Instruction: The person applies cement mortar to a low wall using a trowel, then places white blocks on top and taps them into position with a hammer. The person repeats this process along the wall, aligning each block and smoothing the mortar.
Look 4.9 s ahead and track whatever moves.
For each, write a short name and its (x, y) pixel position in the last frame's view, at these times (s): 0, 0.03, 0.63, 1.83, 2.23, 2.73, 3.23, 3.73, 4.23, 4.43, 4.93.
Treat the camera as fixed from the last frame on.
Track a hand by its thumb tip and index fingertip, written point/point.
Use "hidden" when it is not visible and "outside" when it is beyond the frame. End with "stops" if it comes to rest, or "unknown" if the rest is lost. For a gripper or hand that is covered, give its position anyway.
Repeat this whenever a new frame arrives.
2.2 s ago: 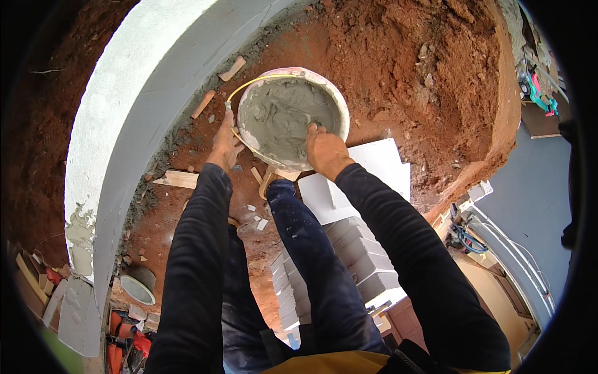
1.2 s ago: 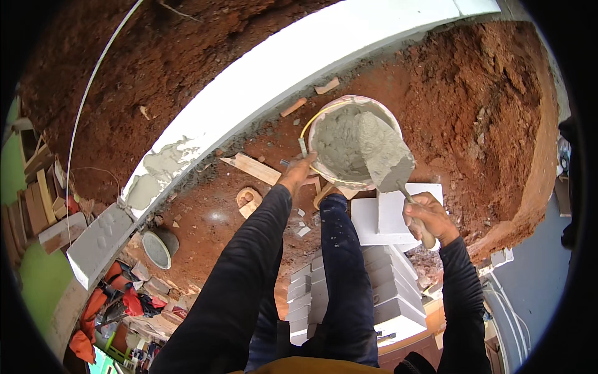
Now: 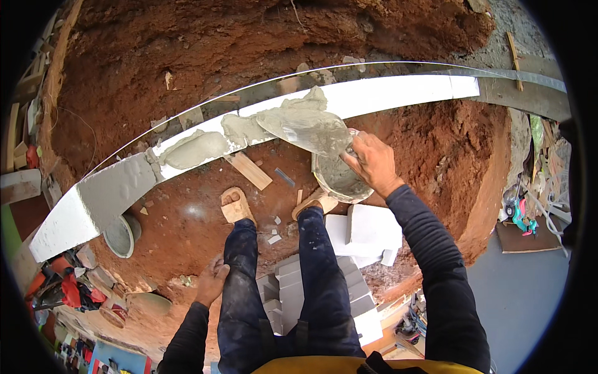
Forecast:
steel trowel with wooden handle: (313, 132) (313, 133) (330, 117) (341, 182) (359, 189) (391, 163) (373, 150) (383, 134) (390, 150) (381, 120) (323, 131)
left hand: (228, 267)/(220, 255) (228, 268)/(220, 256) (225, 268)/(217, 255) (233, 280)/(224, 270) (223, 258)/(214, 245) (247, 271)/(231, 258) (249, 277)/(235, 266) (249, 279)/(237, 269) (253, 279)/(241, 270) (254, 275)/(244, 266) (249, 274)/(239, 265)
right hand: (343, 160)/(354, 152) (343, 158)/(353, 149) (359, 147)/(367, 139) (341, 190)/(347, 200) (368, 206)/(369, 220) (400, 198)/(401, 204) (391, 171)/(401, 170) (400, 160)/(402, 158) (399, 166)/(404, 158) (384, 153)/(389, 144) (343, 160)/(351, 152)

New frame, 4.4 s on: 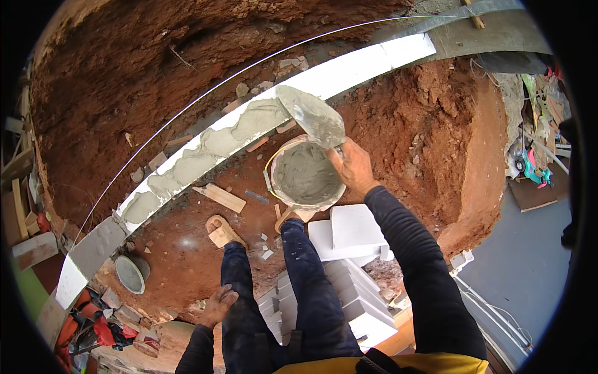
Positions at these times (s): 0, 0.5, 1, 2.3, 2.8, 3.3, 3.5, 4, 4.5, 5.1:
steel trowel with wooden handle: (316, 122) (258, 152) (320, 180) (338, 110) (326, 150) (195, 247) (165, 251) (178, 272) (189, 275) (317, 196)
left hand: (235, 295)/(229, 287) (230, 295)/(224, 287) (229, 303)/(224, 296) (241, 292)/(234, 284) (239, 299)/(232, 290) (167, 317)/(152, 305) (116, 320)/(95, 306) (120, 310)/(91, 287) (62, 279)/(59, 245) (93, 278)/(69, 245)
right hand: (327, 156)/(333, 145) (286, 175)/(293, 164) (330, 181)/(337, 181) (364, 137)/(373, 133) (349, 173)/(358, 169) (225, 281)/(229, 289) (173, 288)/(179, 293) (178, 313)/(189, 313) (194, 313)/(200, 315) (326, 204)/(321, 204)

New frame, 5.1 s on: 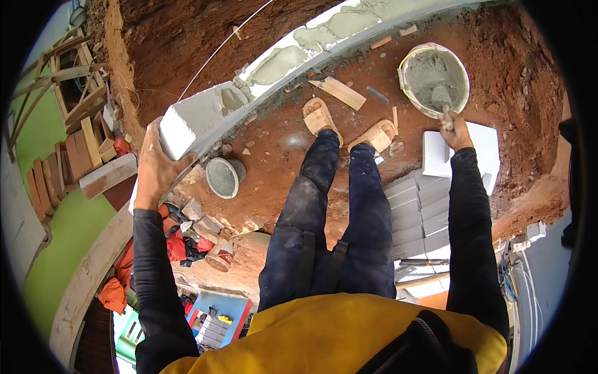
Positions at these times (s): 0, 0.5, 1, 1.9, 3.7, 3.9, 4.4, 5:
hatchet-style hammer with wooden handle: (422, 280) (422, 280) (432, 281) (210, 68) (186, 88) (165, 88) (234, 50) (146, 127)
left hand: (189, 158)/(163, 121) (166, 141)/(138, 109) (184, 153)/(161, 117) (204, 156)/(183, 118) (191, 174)/(165, 147) (189, 177)/(161, 148) (187, 177)/(157, 150) (179, 172)/(161, 143)
right hand: (449, 110)/(443, 110) (404, 261)/(402, 258) (426, 276)/(421, 280) (223, 52)/(232, 46) (198, 78)/(203, 63) (169, 82)/(177, 66) (191, 166)/(245, 128) (179, 176)/(193, 132)

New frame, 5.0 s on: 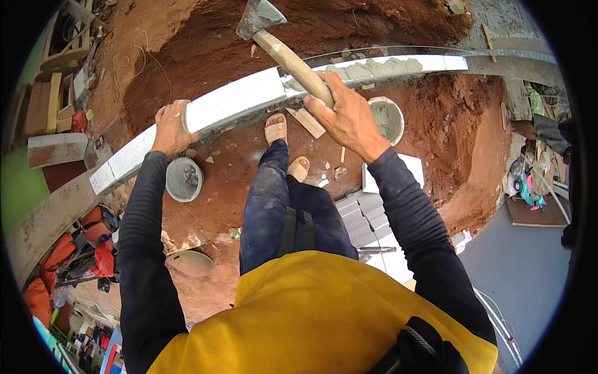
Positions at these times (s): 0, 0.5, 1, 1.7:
hatchet-style hammer with wooden handle: (292, 64) (265, 106) (263, 92) (265, 81)
left hand: (195, 136)/(189, 102) (200, 133)/(192, 99) (200, 133)/(191, 100) (157, 112)/(145, 106)
right hand: (309, 100)/(319, 84) (287, 137)/(291, 117) (282, 131)/(293, 116) (262, 132)/(273, 112)

